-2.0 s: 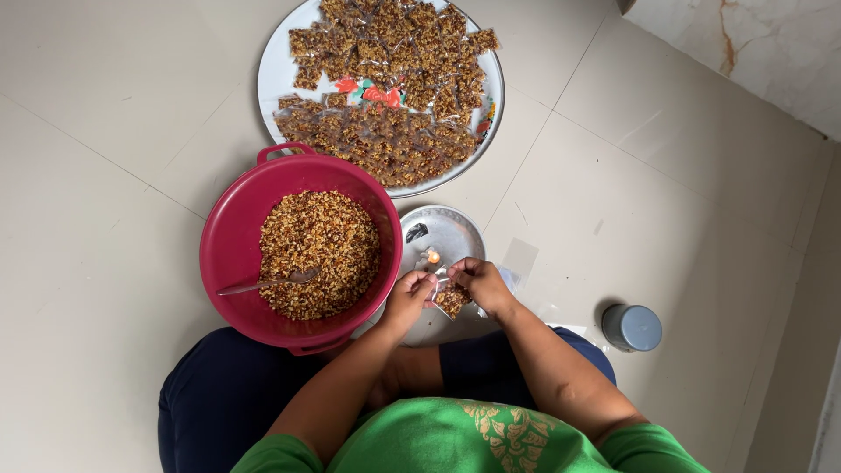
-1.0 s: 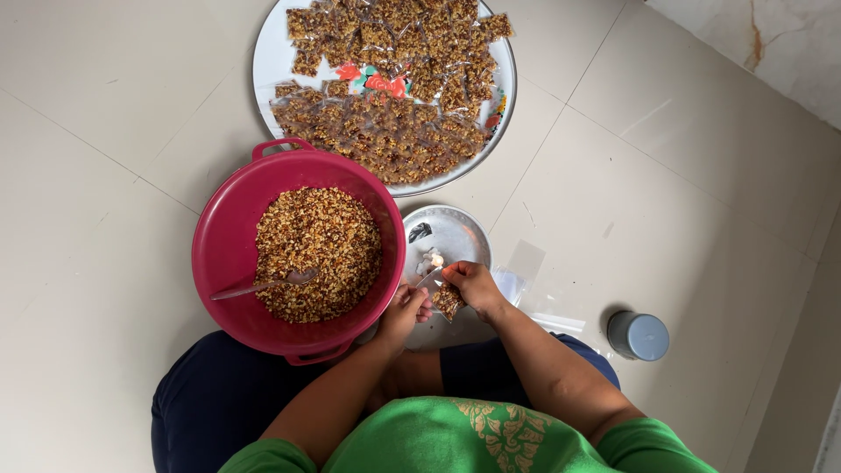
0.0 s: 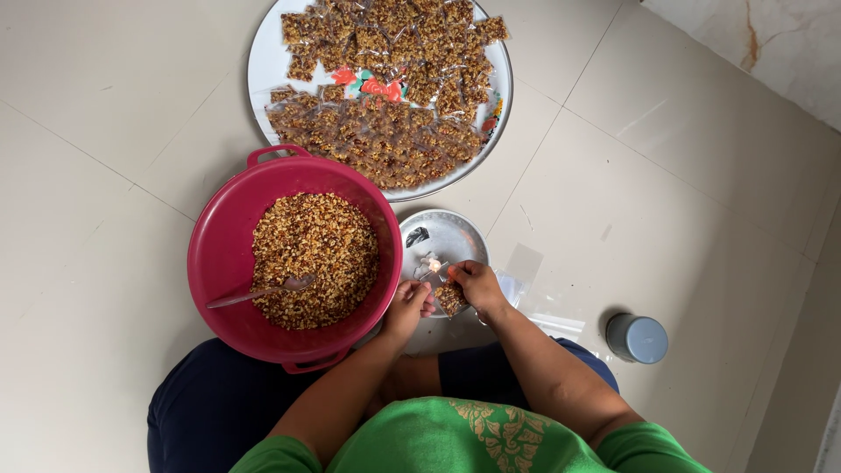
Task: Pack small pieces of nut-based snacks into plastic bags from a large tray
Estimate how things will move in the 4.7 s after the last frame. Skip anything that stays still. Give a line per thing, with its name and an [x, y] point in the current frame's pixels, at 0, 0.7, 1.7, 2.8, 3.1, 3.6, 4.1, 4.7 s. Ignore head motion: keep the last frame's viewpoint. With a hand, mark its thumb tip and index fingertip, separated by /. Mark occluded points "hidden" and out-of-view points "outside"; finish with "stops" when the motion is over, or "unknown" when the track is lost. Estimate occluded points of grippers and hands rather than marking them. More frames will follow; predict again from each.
small clear bag of nut snack: [449, 296] [454, 290] [462, 304] [420, 347] [420, 347] [422, 332] [420, 319] [420, 336]
left hand: [428, 282]/[427, 289] [434, 277]/[434, 282] [444, 292]/[439, 278] [383, 315]/[389, 301] [405, 326]/[404, 326] [426, 344]/[426, 328] [422, 334]/[416, 330] [418, 327]/[418, 318]
right hand: [446, 269]/[445, 274] [456, 265]/[452, 272] [472, 280]/[469, 288] [434, 321]/[430, 328] [432, 322]/[430, 327] [448, 308]/[441, 304] [418, 329]/[431, 325] [415, 337]/[428, 329]

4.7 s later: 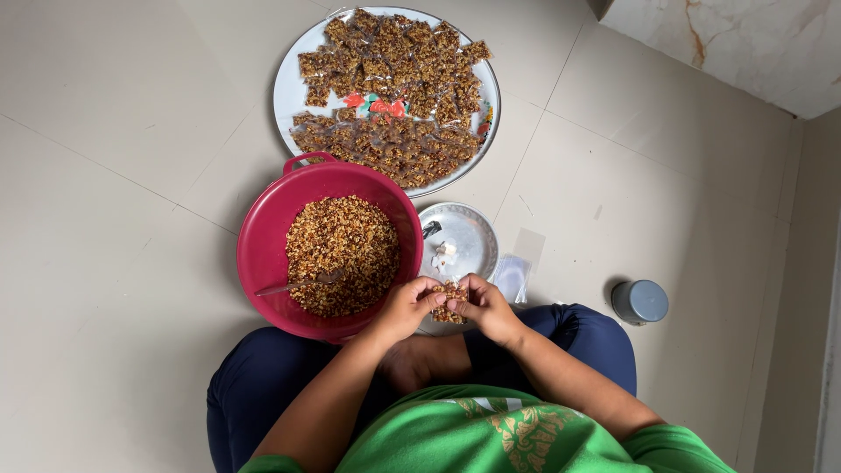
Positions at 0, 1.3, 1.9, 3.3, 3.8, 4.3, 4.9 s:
small clear bag of nut snack: [448, 304] [437, 290] [437, 274] hidden hidden hidden hidden
small clear bag of nut snack: hidden hidden hidden [385, 113] [400, 118] [442, 255] [448, 293]
right hand: [444, 304]/[455, 297] [448, 295]/[456, 302] [445, 287]/[451, 292] [392, 135]/[392, 131] [420, 104]/[406, 110] [470, 227]/[443, 237] [471, 275]/[472, 276]

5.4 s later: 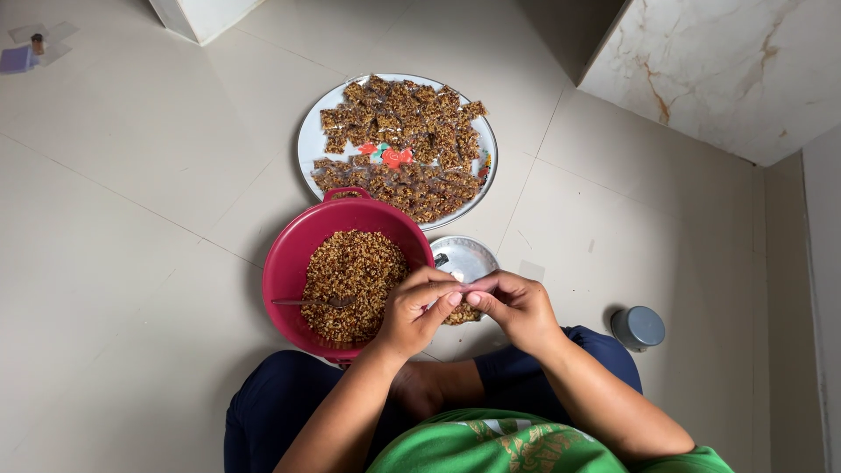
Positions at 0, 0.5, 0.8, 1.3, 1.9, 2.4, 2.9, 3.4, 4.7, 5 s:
small clear bag of nut snack: [461, 310] [463, 302] [458, 301] [455, 312] [453, 311] [455, 318] [455, 316] [461, 329] [455, 306] [455, 305]
left hand: [456, 291]/[465, 285] [459, 314]/[461, 289] [455, 316]/[454, 297] [454, 297]/[455, 278] [446, 287]/[447, 280] [438, 286]/[442, 279] [438, 284]/[444, 278] [442, 296]/[446, 294] stops
right hand: [467, 295]/[469, 289] [465, 287]/[470, 291] [468, 286]/[470, 287] [457, 298]/[460, 295] [472, 287]/[470, 281] [474, 289]/[471, 279] [480, 291]/[478, 288] [480, 301]/[481, 302] [458, 294]/[459, 294] [462, 295]/[466, 297]

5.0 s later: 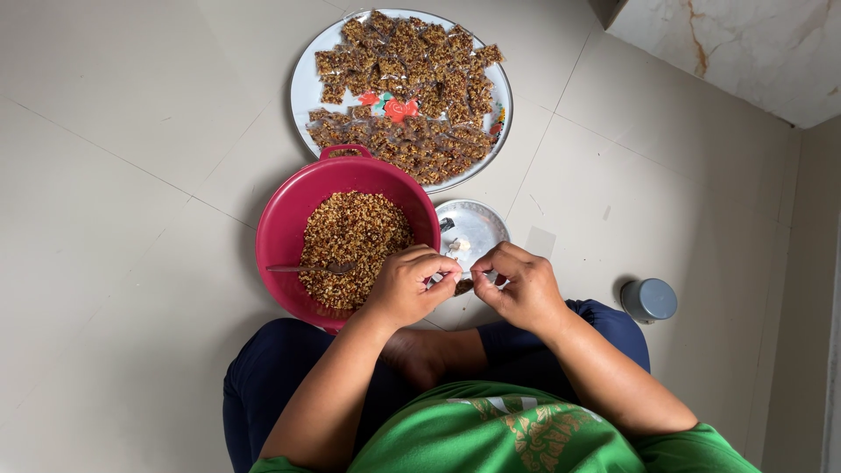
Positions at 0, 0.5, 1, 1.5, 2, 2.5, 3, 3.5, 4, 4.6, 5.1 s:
small clear bag of nut snack: [464, 284] [462, 283] [467, 284] [469, 286] [479, 301] [493, 287] [481, 276] stops
left hand: [455, 271]/[457, 272] [452, 271]/[456, 269] [457, 274]/[462, 272] [458, 274]/[464, 271] [458, 285]/[450, 290] [470, 288]/[469, 287] [459, 275]/[456, 276] stops
right hand: [472, 273]/[477, 275] [487, 266]/[491, 266] [479, 269]/[485, 274] [480, 276]/[482, 274] [491, 284]/[500, 283] [486, 262]/[487, 262] [472, 259]/[471, 253] [470, 254]/[480, 243] stops

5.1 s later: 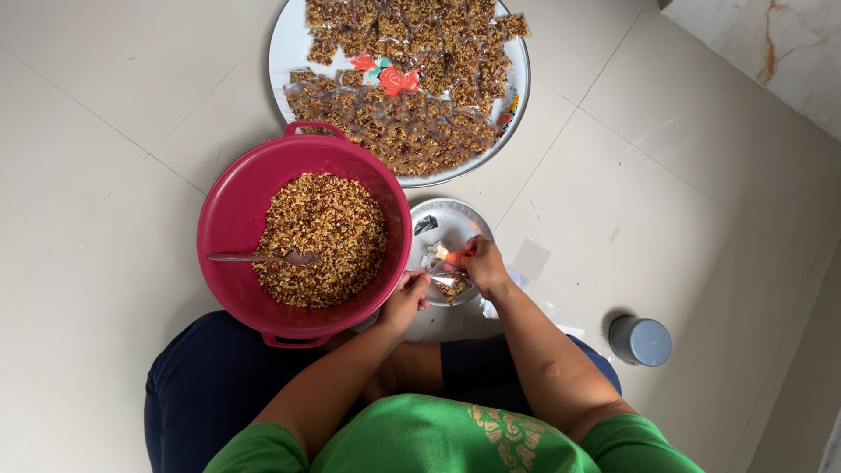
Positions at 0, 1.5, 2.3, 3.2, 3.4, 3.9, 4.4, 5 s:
left hand: [429, 276]/[428, 279] [436, 281]/[435, 281] [440, 275]/[438, 275] [428, 271]/[427, 271] [427, 271]/[426, 273] [427, 267]/[426, 269] [431, 266]/[430, 267] [437, 263]/[435, 264]
right hand: [448, 256]/[465, 248] [468, 257]/[465, 260] [452, 273]/[456, 274] [449, 262]/[452, 262] [448, 261]/[452, 262] [448, 258]/[452, 260] [454, 257]/[457, 259] [461, 255]/[464, 258]

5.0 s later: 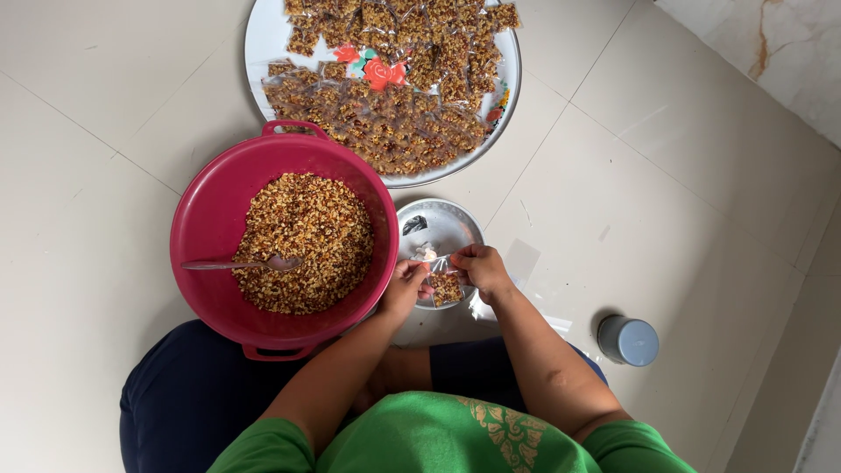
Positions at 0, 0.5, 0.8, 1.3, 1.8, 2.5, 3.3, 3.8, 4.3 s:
small clear bag of nut snack: [445, 284] [451, 287] [453, 300] [448, 297] [444, 292] [446, 291] [444, 291] [440, 289] [447, 292]
left hand: [427, 264]/[425, 264] [434, 270]/[432, 268] [442, 279]/[441, 278] [435, 273]/[433, 272] [431, 270]/[431, 268] [429, 270]/[429, 269] [435, 266]/[434, 266] [428, 266]/[427, 267] [433, 271]/[431, 270]
right hand: [450, 256]/[454, 258] [458, 261]/[460, 262] [446, 274]/[448, 271] [449, 271]/[454, 271] [450, 268]/[452, 270] [473, 246]/[466, 263] [452, 270]/[456, 276] stops

